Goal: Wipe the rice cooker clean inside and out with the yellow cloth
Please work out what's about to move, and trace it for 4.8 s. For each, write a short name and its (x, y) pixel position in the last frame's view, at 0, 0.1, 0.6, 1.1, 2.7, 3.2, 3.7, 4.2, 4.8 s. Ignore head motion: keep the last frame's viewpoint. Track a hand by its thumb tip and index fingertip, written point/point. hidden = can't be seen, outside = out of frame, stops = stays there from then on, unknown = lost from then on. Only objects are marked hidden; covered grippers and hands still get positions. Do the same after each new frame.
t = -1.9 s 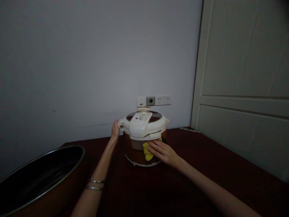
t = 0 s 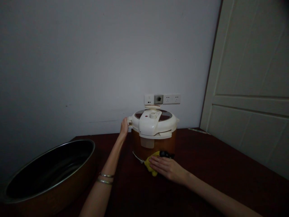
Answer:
yellow and black cloth: (154, 162) (145, 161) (133, 156) (160, 164) (183, 124) (163, 120) (163, 122) (141, 116) (143, 117)
right hand: (158, 170)/(150, 166) (146, 169)/(140, 165) (133, 162)/(132, 159) (166, 172)/(157, 167) (181, 116)/(181, 117) (163, 117)/(162, 116) (164, 122)/(162, 119) (135, 120)/(135, 120) (139, 121)/(137, 121)

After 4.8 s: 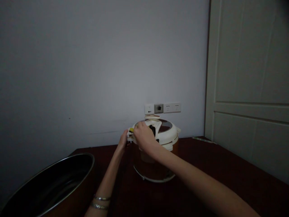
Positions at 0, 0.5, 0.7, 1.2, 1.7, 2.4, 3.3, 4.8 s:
yellow and black cloth: (142, 130) (140, 138) (144, 139) (157, 119) (151, 118) (150, 117) (162, 123) (156, 122)
left hand: (129, 129)/(131, 135) (129, 129)/(131, 133) (128, 130)/(131, 134) (127, 128)/(129, 125) (127, 126)/(130, 126) (127, 126)/(129, 126) (127, 126)/(129, 126) (146, 112)/(154, 118)
right hand: (139, 134)/(137, 133) (135, 144)/(133, 142) (145, 141)/(138, 136) (155, 120)/(148, 117) (151, 119)/(146, 117) (151, 119)/(146, 117) (162, 124)/(159, 122) (158, 118)/(156, 111)

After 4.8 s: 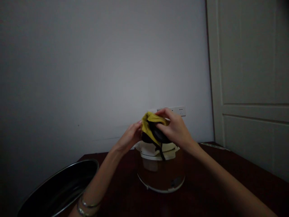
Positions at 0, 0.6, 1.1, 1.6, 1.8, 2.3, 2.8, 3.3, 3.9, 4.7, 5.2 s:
yellow and black cloth: (154, 129) (119, 119) (129, 134) (129, 143) (123, 152) (130, 138) (134, 148) (137, 160) (142, 178) (154, 190) (149, 181)
left hand: (144, 120)/(153, 124) (119, 119)/(120, 114) (129, 137)/(132, 137) (126, 149)/(133, 147) (120, 150)/(126, 150) (127, 148)/(136, 138) (134, 162)/(139, 146) (140, 173)/(137, 157) (144, 192)/(143, 174) outside/(163, 196) (137, 158)/(145, 151)
right hand: (156, 125)/(154, 118) (169, 133)/(163, 125) (179, 130)/(180, 127) (179, 131)/(178, 136) (179, 131)/(178, 136) (180, 132)/(180, 138) (181, 133)/(181, 139) (181, 133)/(180, 139) (183, 135)/(179, 134) (170, 203)/(162, 199) outside/(141, 200)

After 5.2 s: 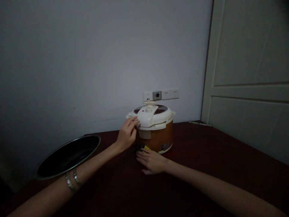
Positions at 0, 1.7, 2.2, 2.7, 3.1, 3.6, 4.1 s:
yellow and black cloth: (144, 149) (176, 119) (178, 127) (189, 170) (188, 165) stops
left hand: (133, 129)/(140, 123) (129, 112)/(130, 116) (129, 113)/(129, 115) (130, 114)/(130, 117) stops
right hand: (142, 172)/(137, 160) (176, 119)/(172, 117) (179, 130)/(177, 126) (180, 153)/(175, 149) (178, 105)/(181, 107) (169, 109)/(170, 117) (170, 111)/(174, 115)

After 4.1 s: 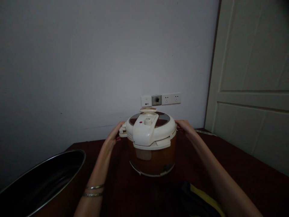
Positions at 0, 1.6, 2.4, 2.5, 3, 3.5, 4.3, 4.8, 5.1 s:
yellow and black cloth: (200, 199) (200, 199) (200, 199) (200, 199) (194, 202) (187, 151) (178, 146) (178, 149) (182, 137)
left hand: (126, 123)/(125, 130) (137, 158)/(150, 153) (126, 127)/(125, 137) (134, 130)/(131, 138) (147, 148)/(140, 143) (149, 151)/(141, 144) stops

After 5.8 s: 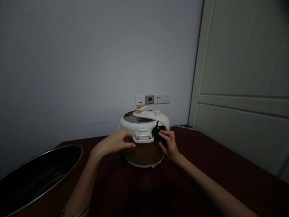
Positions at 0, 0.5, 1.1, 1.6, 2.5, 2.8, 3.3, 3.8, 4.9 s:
yellow and black cloth: (159, 134) (161, 137) (162, 142) (167, 141) (162, 146) (161, 149) (164, 145) (162, 138) (165, 132)
left hand: (136, 146)/(135, 145) (141, 144)/(137, 143) (143, 141)/(133, 139) (145, 141)/(135, 138) (144, 142)/(135, 140) (145, 142)/(135, 140) (144, 142)/(135, 140) stops
right hand: (160, 140)/(159, 133) (164, 141)/(162, 134) (162, 142)/(157, 135) (163, 135)/(160, 130) (160, 139)/(156, 134) (160, 139)/(156, 135) (163, 137)/(159, 133) (163, 139)/(162, 129) (165, 136)/(163, 128)

